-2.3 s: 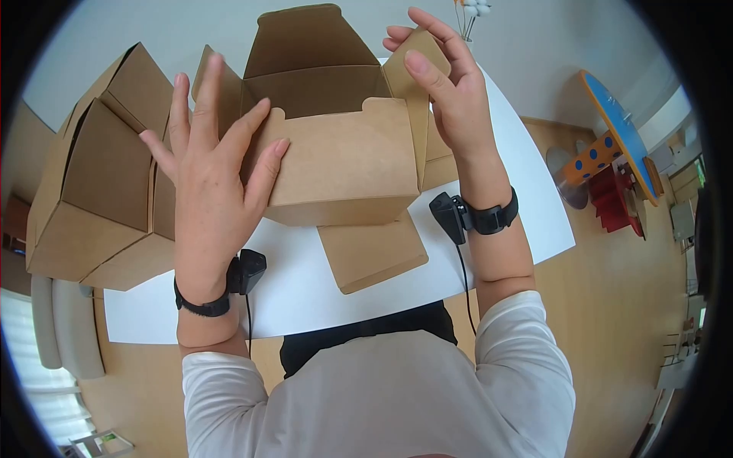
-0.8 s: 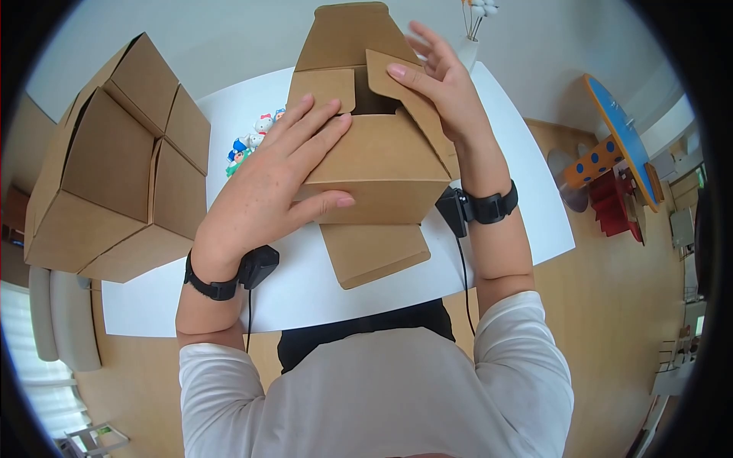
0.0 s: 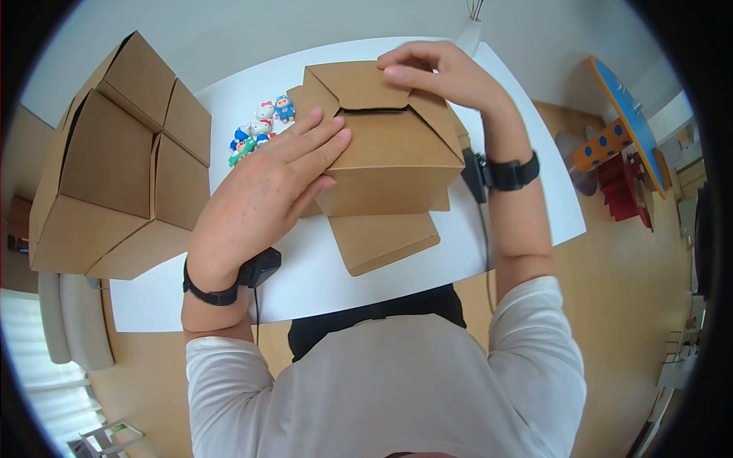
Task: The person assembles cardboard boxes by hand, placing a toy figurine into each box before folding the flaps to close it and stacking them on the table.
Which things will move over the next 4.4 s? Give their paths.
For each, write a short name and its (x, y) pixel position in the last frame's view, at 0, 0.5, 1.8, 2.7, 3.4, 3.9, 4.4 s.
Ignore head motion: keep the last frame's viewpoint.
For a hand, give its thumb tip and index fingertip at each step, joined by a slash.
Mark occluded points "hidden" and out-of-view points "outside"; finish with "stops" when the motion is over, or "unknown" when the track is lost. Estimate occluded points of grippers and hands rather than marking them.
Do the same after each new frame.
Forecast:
brown cardboard box: (384, 143) (386, 148) (382, 134) (352, 121) (355, 127) (362, 132) (367, 138)
blue toy figurine: hidden hidden hidden (267, 177) (246, 158) (225, 139) hidden
left hand: (323, 180)/(349, 130) (332, 183)/(356, 142) (320, 213)/(298, 184) (280, 141)/(274, 76) (273, 171)/(272, 166) (234, 152)/(229, 117) (343, 129)/(361, 116)
right hand: (393, 74)/(380, 69) (374, 123)/(340, 78) (437, 31)/(416, 73) (432, 86)/(434, 39) (405, 53)/(386, 37) (415, 51)/(405, 31) (424, 64)/(408, 66)

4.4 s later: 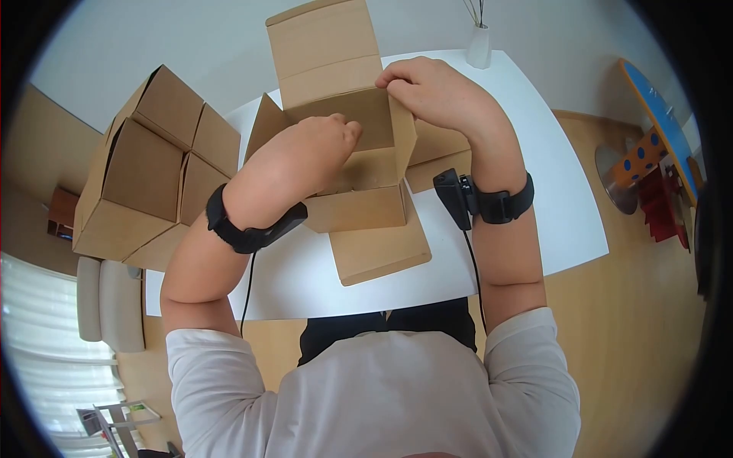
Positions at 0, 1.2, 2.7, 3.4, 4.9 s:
brown cardboard box: (349, 160) (329, 153) (339, 159) (332, 171) (330, 172)
left hand: (326, 154)/(342, 141) (257, 122)/(287, 99) (279, 125)/(287, 118) (313, 212)/(317, 135) (309, 223)/(329, 158)
right hand: (395, 85)/(387, 88) (374, 68)/(334, 82) (370, 88)/(355, 89) (372, 209)/(333, 136) (379, 188)/(340, 145)

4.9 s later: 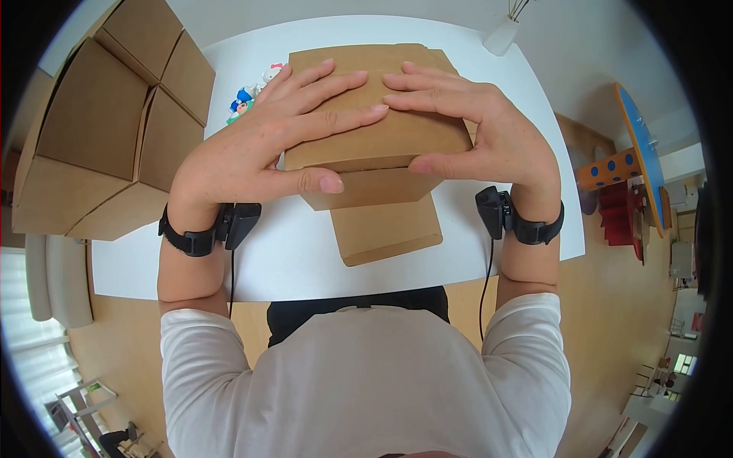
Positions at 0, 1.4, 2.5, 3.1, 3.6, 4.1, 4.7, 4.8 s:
brown cardboard box: (372, 132) (371, 131) (369, 141) (207, 298) (102, 298) (93, 279) (94, 265) (95, 263)
left hand: (342, 198)/(371, 113) (327, 206)/(367, 129) (307, 193)/(284, 122) (213, 378)/(162, 320) (104, 336)/(93, 322) (115, 305)/(83, 316) (117, 284)/(81, 300) (118, 282)/(83, 297)
right hand: (425, 163)/(391, 100) (430, 162)/(392, 111) (406, 226)/(430, 119) (279, 339)/(246, 245) (147, 328)/(124, 273) (141, 250)/(147, 214) (145, 236)/(147, 201) (148, 231)/(150, 196)

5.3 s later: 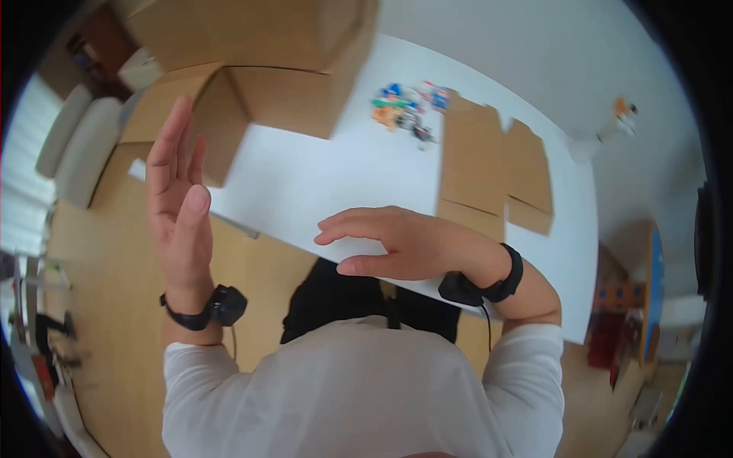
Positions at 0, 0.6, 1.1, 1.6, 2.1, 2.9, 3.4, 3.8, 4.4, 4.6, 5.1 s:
brown cardboard box: (487, 166) (490, 173) (493, 172) (526, 157) (519, 187) (497, 108) (529, 131) (522, 154) (531, 149) (532, 156) (526, 158)
left hand: (213, 177)/(185, 111) (466, 145)/(456, 144) (479, 147)/(477, 144) (517, 127)/(510, 142) (504, 110)/(506, 117) outside/(445, 1) (514, 111)/(530, 92) (519, 162)/(529, 131) (540, 113)/(529, 91) (528, 109)/(524, 86) (538, 148)/(555, 118)
right hand: (346, 259)/(324, 231) (549, 194)/(557, 182) (542, 204)/(556, 178) (565, 189)/(563, 176) (554, 188)/(549, 179) (497, 287)/(493, 265) (662, 186)/(669, 167) (590, 147)/(596, 111) (607, 162)/(608, 118) (601, 169)/(602, 118) (596, 173)/(604, 121)

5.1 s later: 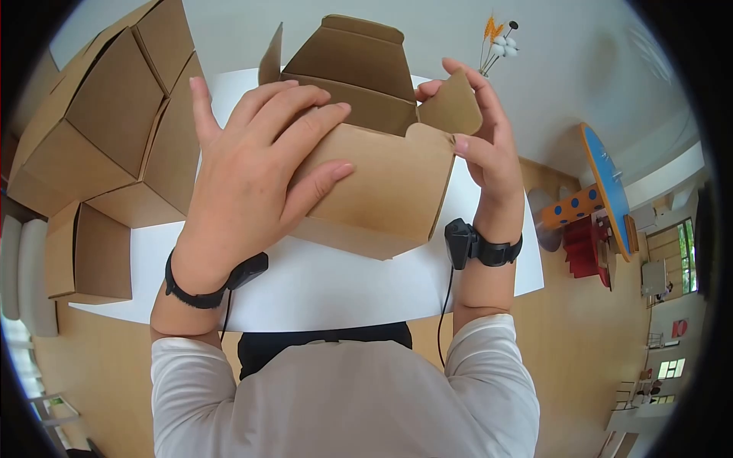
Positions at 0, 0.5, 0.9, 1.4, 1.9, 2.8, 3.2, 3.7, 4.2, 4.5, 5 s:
brown cardboard box: (361, 158) (351, 167) (351, 174) (372, 174) (383, 179) (379, 186) (379, 188) (376, 189) (386, 194) (382, 192) (390, 183)
left hand: (331, 163)/(341, 111) (316, 157)/(338, 125) (339, 195)/(335, 163) (358, 219)/(382, 157) (363, 233)/(397, 157) (361, 242)/(410, 213) (364, 244)/(406, 220) (362, 246)/(404, 219) (359, 253)/(354, 150) (318, 257)/(293, 141) (344, 233)/(345, 138)
right hand: (444, 141)/(444, 63) (426, 145)/(430, 72) (414, 150)/(415, 78) (404, 141)/(404, 86) (398, 153)/(419, 80) (377, 164)/(355, 112) (379, 173)/(338, 110) (390, 168)/(341, 114) (380, 177)/(336, 120) (390, 151)/(391, 110) (451, 122)/(435, 113)

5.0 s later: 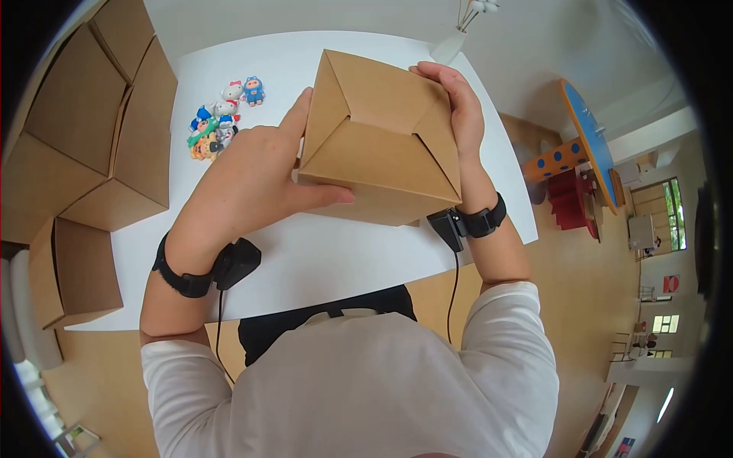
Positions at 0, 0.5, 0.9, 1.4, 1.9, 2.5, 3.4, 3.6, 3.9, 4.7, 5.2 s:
brown cardboard box: (380, 140) (361, 139) (414, 104) (336, 131) (380, 125) (376, 125) (341, 133) (338, 137) (330, 142) (326, 132) (324, 139)
grey and black rabbit figurine: (227, 133) (227, 133) (227, 133) (227, 133) (227, 133) (244, 142) (365, 150) (336, 142) (330, 179) stops
left hand: (337, 197)/(328, 95) (314, 208)/(307, 124) (296, 186)/(301, 54) (257, 111)/(265, 45) (312, 126)/(292, 75) (225, 145)/(239, 131) (323, 147)/(337, 138) (298, 144)/(308, 136) (243, 30)/(249, 6) (259, 75)/(275, 59) (270, 97)/(259, 59)
right hand: (440, 74)/(420, 66) (444, 101)/(409, 99) (533, 71)/(503, 38) (408, 156)/(442, 104) (457, 54)/(457, 43) (433, 60)/(419, 39) (418, 90)/(386, 46) (415, 90)/(381, 47) (408, 82)/(380, 40) (397, 53)/(353, 51) (362, 76)/(349, 61)

